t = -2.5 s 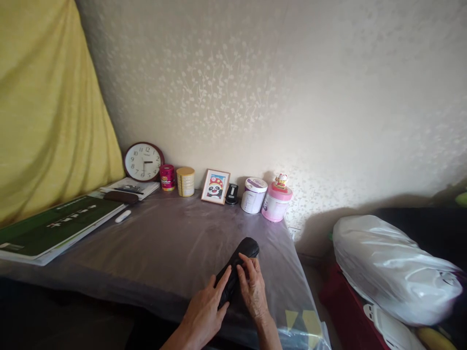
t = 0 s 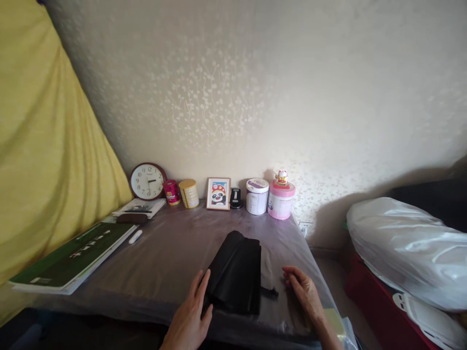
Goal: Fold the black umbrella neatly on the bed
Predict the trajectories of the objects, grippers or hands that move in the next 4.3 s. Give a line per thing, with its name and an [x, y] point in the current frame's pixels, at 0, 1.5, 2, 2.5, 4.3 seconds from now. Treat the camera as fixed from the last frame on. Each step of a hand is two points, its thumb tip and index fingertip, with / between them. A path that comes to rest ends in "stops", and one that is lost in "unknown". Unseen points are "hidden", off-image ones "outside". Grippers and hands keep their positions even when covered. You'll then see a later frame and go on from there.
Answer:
black folding umbrella: [232, 275] [250, 261] [258, 268] [264, 273] [268, 278]
left hand: [207, 301]/[209, 270] [234, 309]/[228, 310] unknown

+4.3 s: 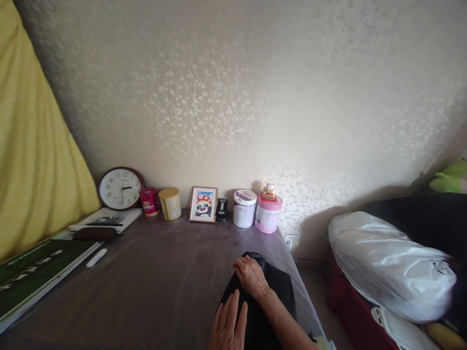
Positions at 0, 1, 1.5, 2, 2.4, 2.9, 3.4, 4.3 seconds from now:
left hand: [240, 328]/[246, 303] [231, 330]/[242, 303] outside/[240, 302] outside/[240, 302] outside/[240, 304] [228, 349]/[231, 312] [232, 336]/[246, 305] [227, 333]/[240, 301]
right hand: [235, 265]/[235, 270] [248, 255]/[242, 258] [292, 285]/[289, 286] [271, 284]/[268, 279] [246, 273]/[247, 271] [239, 272]/[236, 282] [235, 293]/[227, 295] [262, 251]/[257, 251]

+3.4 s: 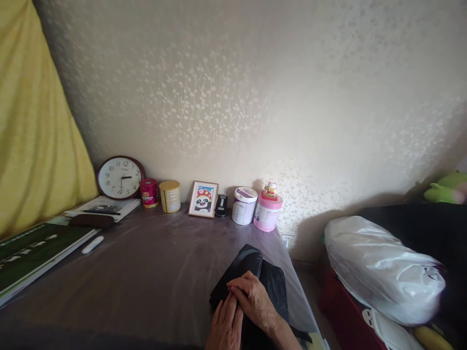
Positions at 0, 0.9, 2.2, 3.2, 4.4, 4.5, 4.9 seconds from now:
left hand: [228, 328]/[243, 299] [223, 326]/[237, 295] [229, 346]/[235, 298] [227, 332]/[240, 297] [226, 338]/[236, 292] [227, 335]/[234, 291] [228, 332]/[234, 292]
right hand: [233, 286]/[226, 287] [261, 247]/[256, 248] [246, 260]/[244, 260] [236, 283]/[228, 284] [284, 275]/[279, 275] unknown

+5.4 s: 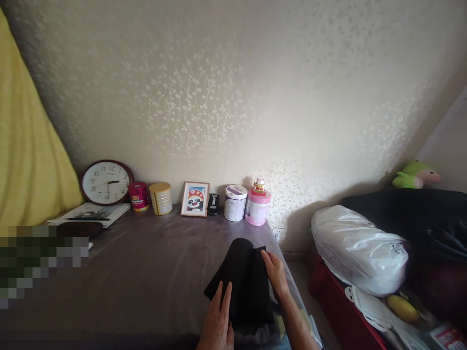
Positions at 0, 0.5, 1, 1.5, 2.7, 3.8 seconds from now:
left hand: [224, 326]/[230, 285] [222, 327]/[230, 292] [223, 329]/[229, 298] [220, 313]/[233, 289] [217, 316]/[219, 277] [216, 326]/[223, 281]
right hand: [262, 250]/[261, 260] [239, 243]/[239, 244] [230, 253]/[226, 258] [229, 272]/[222, 273] [244, 310]/[239, 308] [250, 249]/[247, 254]

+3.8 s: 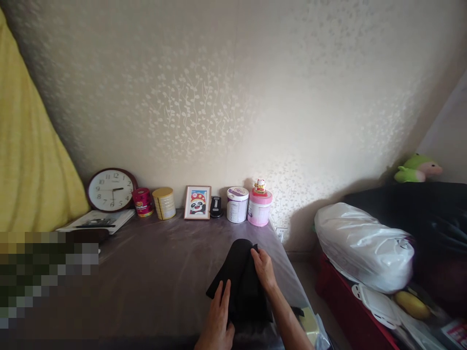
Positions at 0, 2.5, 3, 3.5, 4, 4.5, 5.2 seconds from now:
left hand: [223, 327]/[228, 282] [217, 306]/[218, 269] [216, 295]/[215, 281] [220, 316]/[221, 283] [220, 324]/[216, 285] [220, 329]/[218, 288] [225, 332]/[228, 295]
right hand: [253, 249]/[251, 255] [268, 256]/[262, 256] unknown

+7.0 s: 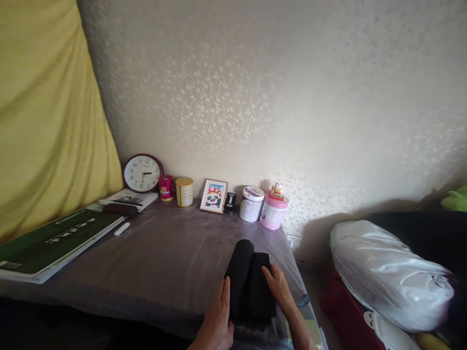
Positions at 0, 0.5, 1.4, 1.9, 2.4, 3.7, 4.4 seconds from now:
left hand: [223, 325]/[227, 280] [223, 325]/[226, 281] [228, 312]/[236, 284] [225, 317]/[231, 280] [228, 314]/[232, 278] [221, 318]/[224, 276] [220, 316]/[231, 277]
right hand: [263, 265]/[262, 266] [240, 253]/[241, 248] [227, 266]/[223, 269] [233, 252]/[227, 257] [263, 246]/[259, 245] [237, 254]/[238, 250] [228, 257]/[225, 265]

